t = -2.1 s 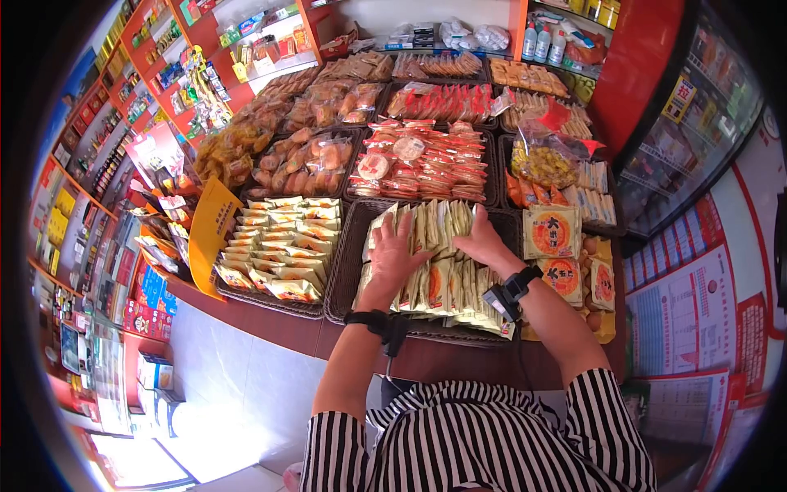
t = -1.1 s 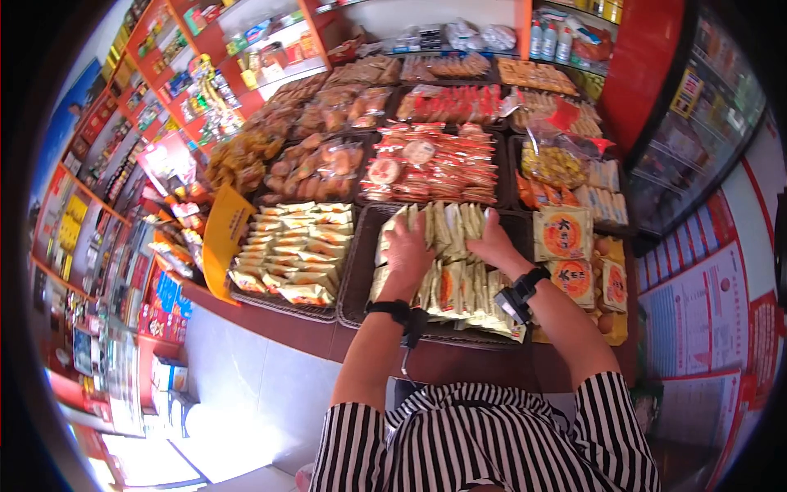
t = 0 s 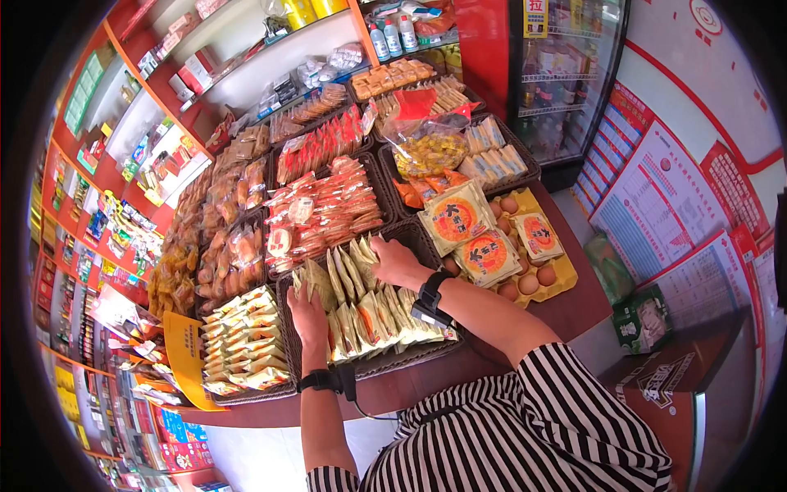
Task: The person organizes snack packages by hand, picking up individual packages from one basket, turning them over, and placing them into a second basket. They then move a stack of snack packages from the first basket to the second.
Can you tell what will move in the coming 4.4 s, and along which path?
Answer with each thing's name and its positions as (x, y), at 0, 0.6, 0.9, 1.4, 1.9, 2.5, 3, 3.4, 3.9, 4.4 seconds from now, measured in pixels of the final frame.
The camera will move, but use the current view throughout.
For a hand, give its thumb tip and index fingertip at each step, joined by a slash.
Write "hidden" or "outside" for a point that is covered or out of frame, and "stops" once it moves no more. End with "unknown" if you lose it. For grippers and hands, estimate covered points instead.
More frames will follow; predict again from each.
stack of cream rice cracker packets: (364, 258) (378, 255) (380, 226) (410, 164) (418, 178) (407, 184) stops
bundle of cream rice cracker packets: (314, 283) (312, 286) (309, 290) (308, 291) (312, 284) (313, 281) (340, 273) (341, 273) (348, 272) (351, 236)
left hand: (312, 293)/(303, 282) (306, 298)/(295, 284) (301, 300)/(289, 288) (289, 305)/(284, 295) (293, 299)/(291, 295) (338, 295)/(333, 281) (372, 293)/(365, 273) (320, 278)/(292, 267) (336, 278)/(317, 274) (324, 261)/(295, 244)
right hand: (377, 267)/(373, 241) (392, 249)/(396, 240) (405, 215)/(411, 206) (433, 163)/(435, 157) (441, 175)/(449, 147) (311, 262)/(329, 253) (349, 263)/(354, 246) (353, 263)/(356, 248) (334, 259)/(338, 254) (354, 227)/(359, 208)

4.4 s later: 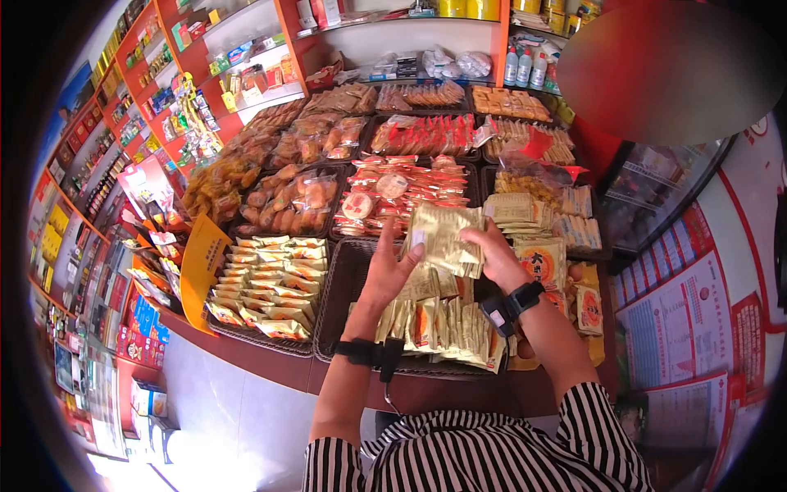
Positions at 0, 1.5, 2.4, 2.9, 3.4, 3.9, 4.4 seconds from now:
bundle of cream rice cracker packets: (446, 237) (479, 209) stops
small stack of rice cracker packets: (428, 282) (414, 279) (411, 280) (394, 275) (381, 270) (394, 210) (421, 204)
left hand: (423, 250)/(392, 219) (389, 341)/(371, 310) (387, 339)/(369, 311) (387, 341)/(370, 311) (379, 350)/(367, 314) (371, 352)/(362, 315) (370, 352)/(364, 316)
right hand: (460, 232)/(465, 216) (443, 279)/(455, 257) (441, 284)/(462, 261) (416, 278)/(432, 258) (386, 275)/(404, 260) (406, 210)/(414, 198) (430, 199)/(439, 192)

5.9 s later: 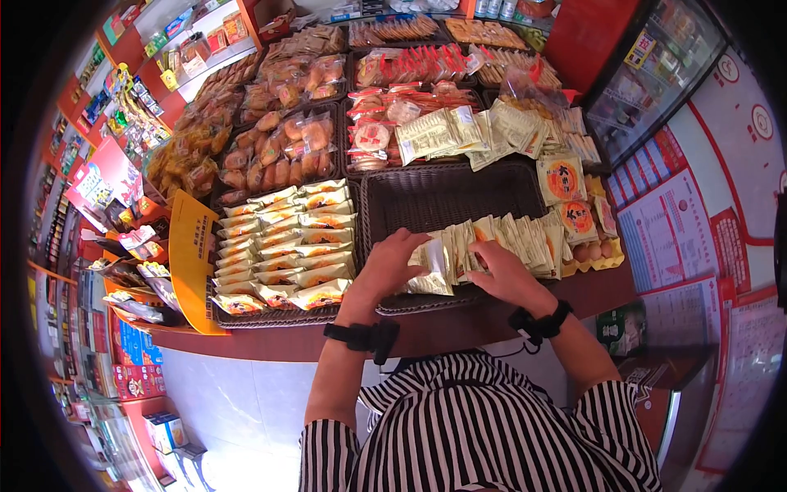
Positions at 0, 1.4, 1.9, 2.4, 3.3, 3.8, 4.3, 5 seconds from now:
cream and orange rice cracker packet: (427, 266) (476, 195) (448, 170) (448, 165) (434, 169) (438, 161) (450, 153) (450, 153)
cream and orange rice cracker packet: (421, 138) (421, 138) (421, 138) (421, 138) (421, 138) (421, 138) (424, 133) (409, 98)
left hand: (424, 271)/(426, 239) (435, 214)/(432, 196) (406, 179)/(411, 166) (412, 177)/(418, 163) (398, 183)/(398, 167) (403, 178)/(399, 157) (440, 156)/(438, 125) (406, 119)/(404, 107)
right hand: (471, 275)/(474, 252) (474, 218)/(470, 202) (497, 231)/(492, 223) (512, 227)/(508, 218) (504, 194)/(499, 187) (508, 189)/(504, 184) (481, 150)/(483, 140) (488, 148)/(490, 140)

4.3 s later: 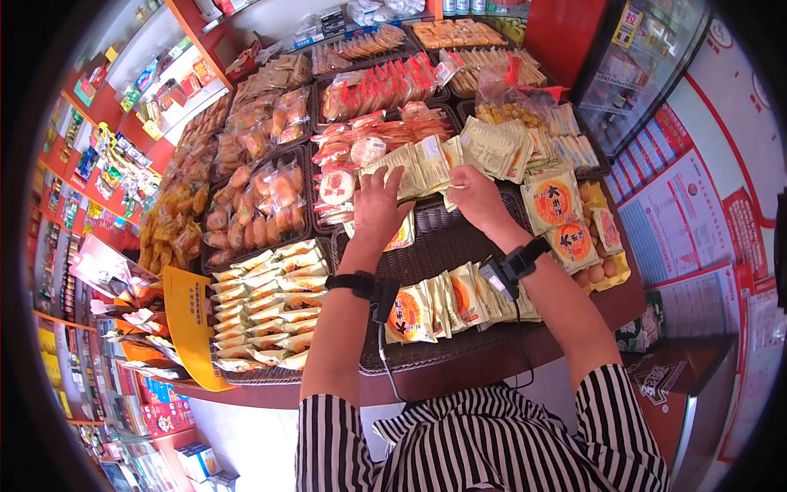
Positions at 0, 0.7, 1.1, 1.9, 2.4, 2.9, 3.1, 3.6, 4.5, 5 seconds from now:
cream and orange rice cracker packet: (396, 231) (396, 231) (396, 231) (372, 241) (376, 233) stops
cream and orange rice cracker packet: (391, 172) (364, 142) (416, 228) (445, 236) (441, 229) (435, 230) (433, 230) (435, 224) (439, 221) hidden
cream and orange rice cracker packet: hidden hidden hidden (464, 184) (464, 184) (464, 184) (464, 184) (467, 179) (508, 164) (445, 197)
left hand: (407, 203)/(398, 168) (355, 177)/(351, 162) (389, 237)/(395, 221) (391, 256)/(386, 256) (384, 270)/(380, 251) (405, 270)/(397, 261) (419, 263)/(413, 256) (435, 256)/(434, 246) (434, 241)/(430, 227) (432, 221)/(433, 203)
right hand: (450, 191)/(452, 176) (455, 192)/(458, 179) (447, 215)/(441, 206) (463, 233)/(460, 224) (464, 219)/(458, 211) (457, 218)/(456, 212) (456, 217)/(456, 211) (463, 183)/(467, 198) (533, 182)/(530, 186) (507, 179)/(499, 186)

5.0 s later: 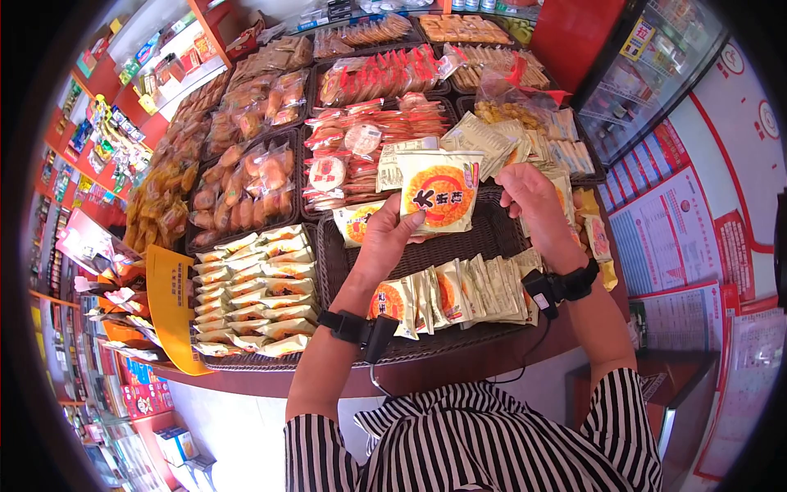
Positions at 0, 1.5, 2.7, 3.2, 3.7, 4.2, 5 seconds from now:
cream and orange rice cracker packet: hidden (437, 226) (430, 225) (428, 224) (424, 221) (416, 220) (419, 227)
cream and orange rice cracker packet: (438, 191) (480, 203) (468, 207) stops
left hand: (423, 214)/(425, 196) (418, 233)/(418, 210) (410, 240)/(416, 217) (423, 259)/(436, 241) (418, 261)/(423, 239) (416, 260)/(422, 239) (407, 260)/(411, 248)
right hand: (504, 178)/(495, 184) (502, 189)/(497, 185) (496, 195)/(493, 187) (490, 200)/(492, 192) (457, 243)/(448, 235) (460, 236)/(444, 232) (445, 183)/(426, 160)

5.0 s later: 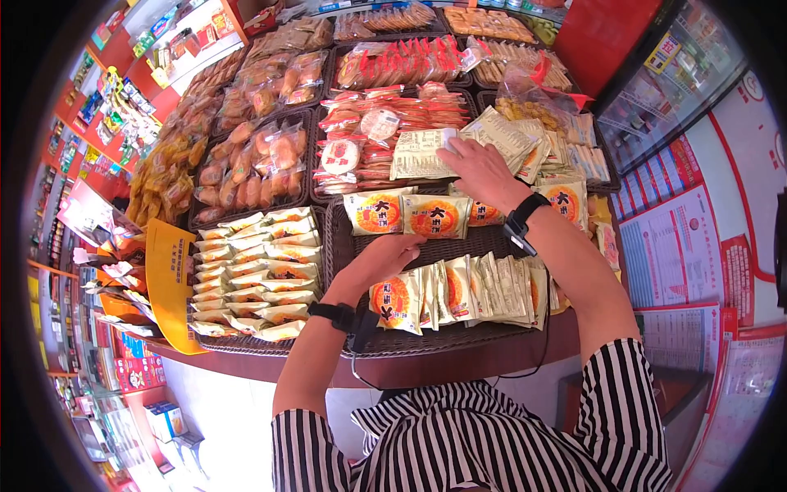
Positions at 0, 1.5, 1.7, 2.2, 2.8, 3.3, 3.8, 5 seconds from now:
cream and orange rice cracker packet: (422, 154) (427, 219) (444, 251) (439, 281) (416, 254) (381, 230) (390, 227) (381, 226)
left hand: (417, 252)/(422, 240) (405, 232)/(414, 214) (422, 258)/(431, 238) (398, 232)/(404, 239) (406, 200)/(399, 198) (371, 233)/(371, 208) (377, 226)/(377, 210) (438, 248)/(453, 235)
right hand: (462, 176)/(445, 151) (471, 243)/(466, 250) (463, 238)/(448, 226) (454, 265)/(434, 242) (451, 228)/(447, 225) (456, 219)/(454, 220) (443, 252)/(441, 244) (465, 226)/(467, 222)

